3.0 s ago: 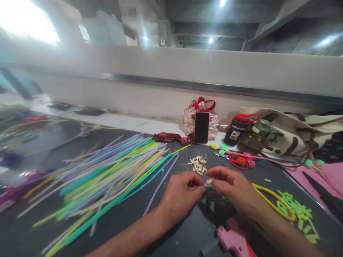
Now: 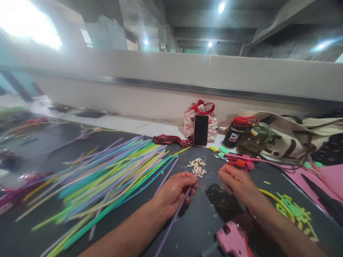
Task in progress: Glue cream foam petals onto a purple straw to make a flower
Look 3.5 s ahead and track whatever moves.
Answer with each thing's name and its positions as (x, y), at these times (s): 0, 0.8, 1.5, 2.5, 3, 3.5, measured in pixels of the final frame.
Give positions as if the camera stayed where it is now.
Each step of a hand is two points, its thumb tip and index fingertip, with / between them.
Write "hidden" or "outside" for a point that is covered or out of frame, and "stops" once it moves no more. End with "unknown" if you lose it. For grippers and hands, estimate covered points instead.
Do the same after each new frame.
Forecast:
purple stem with cream flower head: (199, 172) (192, 170) (192, 169) (193, 172) stops
left hand: (199, 180)/(194, 182) (192, 174)/(189, 176) (194, 177)/(192, 180) (205, 187)/(200, 191) stops
right hand: (218, 173)/(223, 183) (211, 173)/(209, 177) (208, 171)/(207, 173) (208, 186)/(205, 189) stops

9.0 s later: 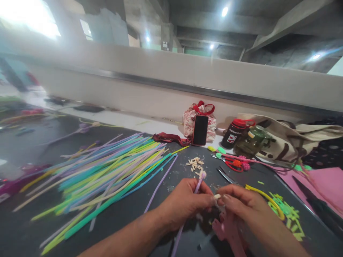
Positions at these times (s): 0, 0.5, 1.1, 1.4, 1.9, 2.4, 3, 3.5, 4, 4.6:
purple stem with cream flower head: (203, 176) (198, 172) (209, 184) (209, 184) (209, 185) (209, 189) (209, 189) (209, 189) (208, 186) (210, 183)
cream foam petal: (217, 197) (217, 183) (212, 191) (211, 189) (211, 188) hidden hidden hidden hidden hidden
left hand: (216, 201)/(210, 202) (201, 180)/(203, 187) (211, 190)/(209, 200) (210, 192)/(208, 200) (209, 195)/(208, 200) (208, 197)/(207, 203) (209, 198)/(208, 203) (209, 199)/(209, 204) (208, 195)/(209, 201) (209, 187)/(206, 196)
right hand: (220, 195)/(216, 202) (219, 183)/(218, 188) (217, 188)/(218, 194) (216, 188)/(218, 194) (216, 186)/(215, 192) (215, 185)/(217, 193) (216, 188)/(217, 196) (215, 187)/(216, 192) (219, 183)/(216, 185) (215, 186)/(214, 172)

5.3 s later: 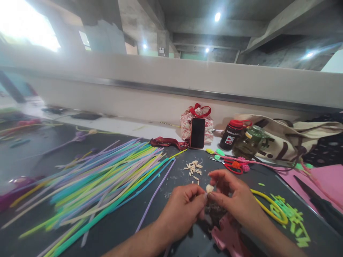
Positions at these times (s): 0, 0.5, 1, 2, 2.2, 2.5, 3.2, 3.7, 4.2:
purple stem with cream flower head: (209, 189) (209, 189) (209, 188) (203, 182) (206, 188) (195, 173) (190, 170) (194, 171) (185, 170)
cream foam petal: hidden hidden hidden hidden hidden hidden hidden (205, 178) (199, 188)
left hand: (207, 195)/(206, 208) (207, 196)/(206, 213) (207, 195)/(207, 210) (201, 190)/(203, 197) (203, 196)/(205, 202) (196, 179)/(198, 183) (191, 174)/(186, 177) (197, 185)/(190, 185) (203, 190)/(197, 193)

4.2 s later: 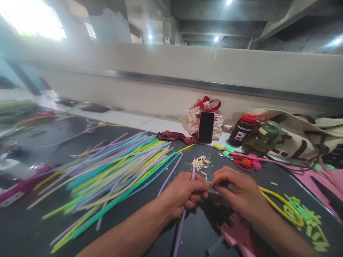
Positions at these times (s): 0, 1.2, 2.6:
purple stem with cream flower head: (195, 165) (199, 165) (215, 183)
cream foam petal: (210, 184) (217, 188) (224, 187)
left hand: (214, 187)/(207, 189) (218, 184)/(210, 190) (218, 192)/(217, 204)
right hand: (215, 186)/(214, 190) (216, 189)/(217, 194) (229, 186)/(231, 192)

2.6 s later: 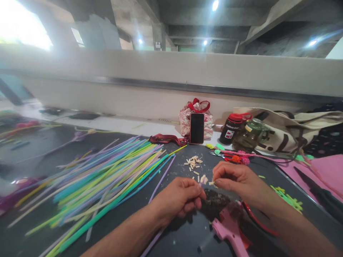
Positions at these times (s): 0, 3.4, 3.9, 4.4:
purple stem with cream flower head: (203, 181) (203, 173) (203, 173) (198, 168)
pink glue gun: (228, 229) hidden hidden (248, 225)
left hand: (206, 189)/(206, 201) (205, 186)/(198, 188) (206, 188)/(198, 189) (200, 180)/(195, 184)

